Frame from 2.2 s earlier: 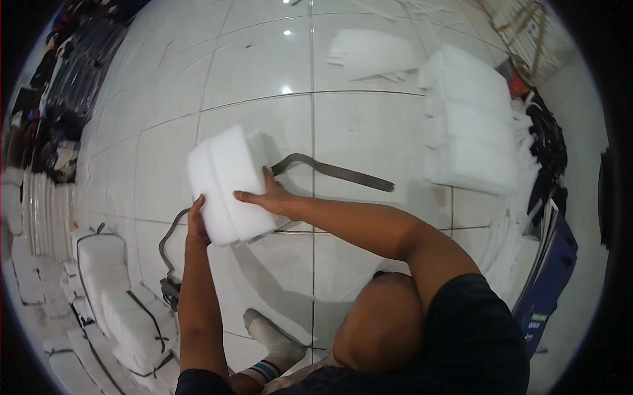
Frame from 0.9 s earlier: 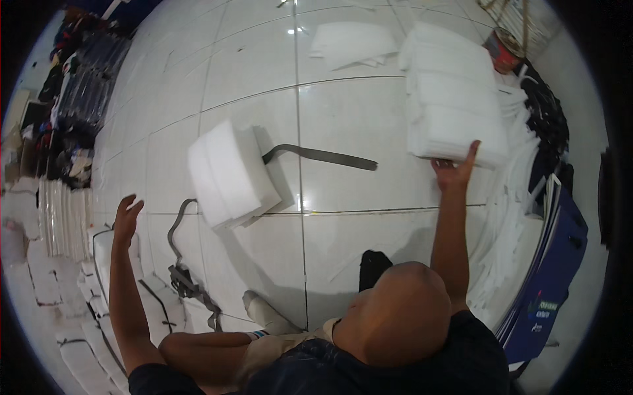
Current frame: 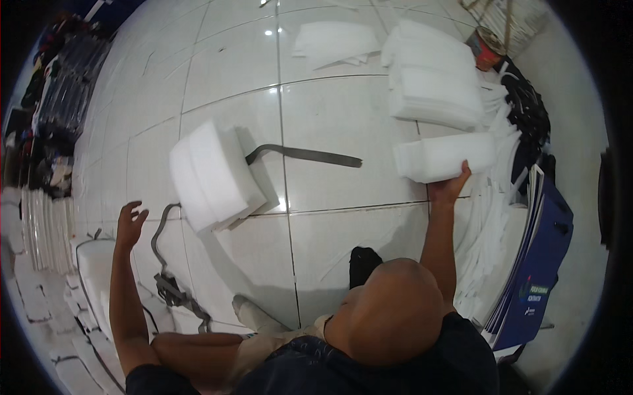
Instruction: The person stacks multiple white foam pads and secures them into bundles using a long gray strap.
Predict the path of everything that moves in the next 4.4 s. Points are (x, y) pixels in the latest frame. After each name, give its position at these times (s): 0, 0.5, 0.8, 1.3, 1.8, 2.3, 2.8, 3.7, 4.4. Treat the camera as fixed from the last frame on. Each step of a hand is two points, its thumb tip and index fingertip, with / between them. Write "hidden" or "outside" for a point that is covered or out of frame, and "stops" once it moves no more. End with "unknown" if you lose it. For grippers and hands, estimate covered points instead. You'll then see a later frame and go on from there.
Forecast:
white foam pad stack: (445, 158) (426, 176) (279, 136) (257, 146) (252, 140) stops
white foam pad stack: (435, 96) (435, 96) (435, 96) (435, 96) (435, 96) (440, 94) (438, 89) (444, 93) (450, 107)
left hand: (145, 212)/(139, 202) (153, 205)/(154, 201) (186, 193)/(190, 192) (200, 184)/(216, 185) (151, 198)/(160, 198) (150, 204)/(150, 202) (147, 212)/(141, 210) (418, 86)/(390, 92) (430, 112)/(404, 114)
right hand: (467, 160)/(453, 147) (436, 245)/(396, 246) (303, 128)/(293, 136) (261, 140)/(279, 124) (451, 115)/(440, 127) (459, 96)/(452, 128) (456, 92)/(447, 122) (459, 99)/(447, 121) (455, 113)/(462, 117)

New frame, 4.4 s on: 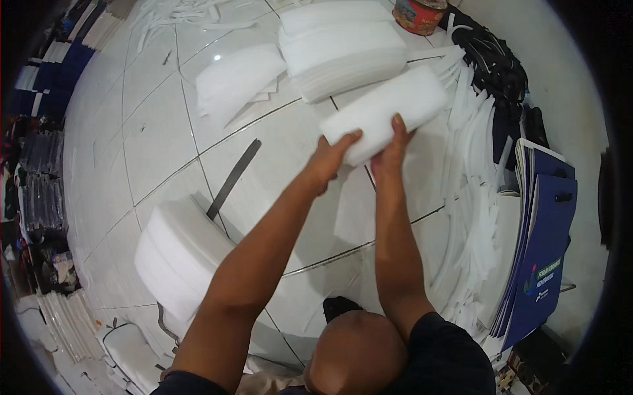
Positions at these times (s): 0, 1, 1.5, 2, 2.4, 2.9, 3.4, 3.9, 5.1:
white foam pad stack: (386, 115) (120, 341) (123, 326) (132, 318) (135, 308) (127, 295) stops
white foam pad stack: (344, 57) (344, 57) (344, 57) (344, 57) (344, 57) (344, 57) (344, 57) (359, 55) (349, 149)
left hand: (360, 133)/(337, 135) (130, 324)/(134, 277) (121, 312)/(133, 291) (128, 299)/(143, 281) (127, 301)/(141, 281) (89, 324)/(84, 312) (319, 47)/(300, 24) (325, 72)/(315, 54) (346, 180)/(326, 163)
right hand: (396, 117)/(410, 110) (128, 320)/(133, 251) (115, 297)/(134, 267) (126, 295)/(147, 258) (113, 282)/(128, 237) (373, 73)/(362, 94) (381, 76)/(361, 96) (353, 56)/(361, 74) (366, 162)/(356, 155)

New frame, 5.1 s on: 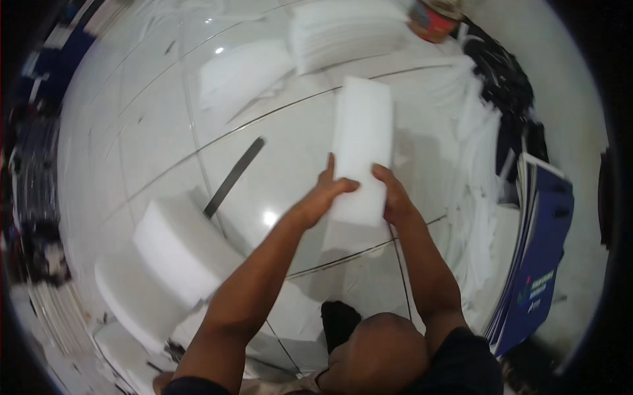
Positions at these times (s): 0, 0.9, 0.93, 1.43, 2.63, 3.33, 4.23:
white foam pad stack: (136, 299) (141, 288) (143, 283) (153, 268) (103, 327) stops
white foam pad stack: (362, 153) (121, 291) (124, 289) (131, 293) (126, 317) stops
left hand: (358, 185)/(335, 164) (119, 292)/(120, 278) (122, 291)/(127, 274) (123, 290)/(139, 263) unknown
right hand: (378, 167)/(366, 159) (142, 268)/(152, 238) (142, 268)/(153, 235) (139, 273)/(160, 238) (390, 47)/(388, 71) (383, 39)/(364, 66) (354, 26)/(350, 29)

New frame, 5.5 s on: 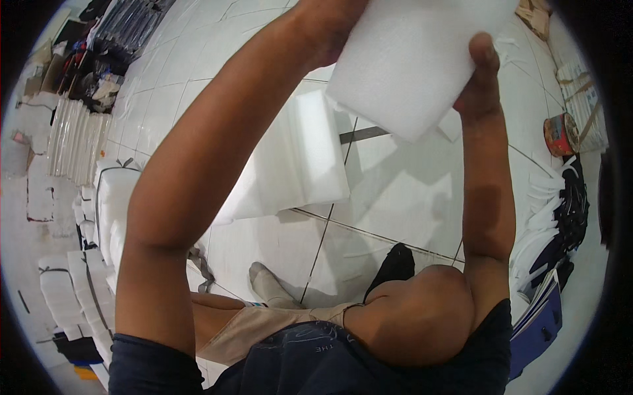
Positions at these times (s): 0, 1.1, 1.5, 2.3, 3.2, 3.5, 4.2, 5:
white foam pad stack: (227, 156) (227, 156) (227, 156) (210, 164) (200, 158) stops
white foam pad stack: (415, 59) (342, 53) (337, 107) (303, 130) (282, 131) stops
bunch of thin white foam sheets: (433, 66) (433, 66) (433, 66) (433, 66) (433, 66) (425, 76) (433, 104) (440, 128)
right hand: (483, 47)/(424, 4) (407, 42)/(347, 39) (376, 91)/(348, 88) (316, 111)/(345, 91) (438, 82)/(461, 68) (422, 61)/(446, 42) (435, 97)/(446, 89) (442, 122)/(444, 116)

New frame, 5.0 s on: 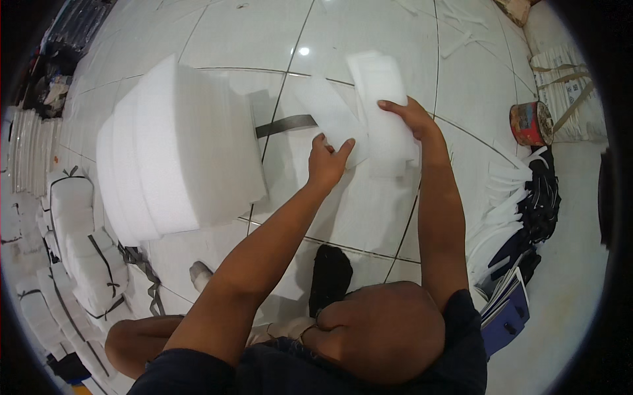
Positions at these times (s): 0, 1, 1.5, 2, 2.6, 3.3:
bunch of thin white foam sheets: (374, 114) (397, 172) (383, 197) (415, 215) (87, 190) (125, 184)
left hand: (352, 143)/(322, 139) (371, 241)/(355, 158) (373, 236)/(368, 194) (434, 281)/(387, 124) (60, 173)/(69, 149) (146, 166)/(110, 111)
right hand: (376, 106)/(384, 99) (386, 230)/(400, 190) (376, 232)/(394, 195) (467, 203)/(470, 152) (78, 140)/(137, 47) (139, 125)/(160, 76)

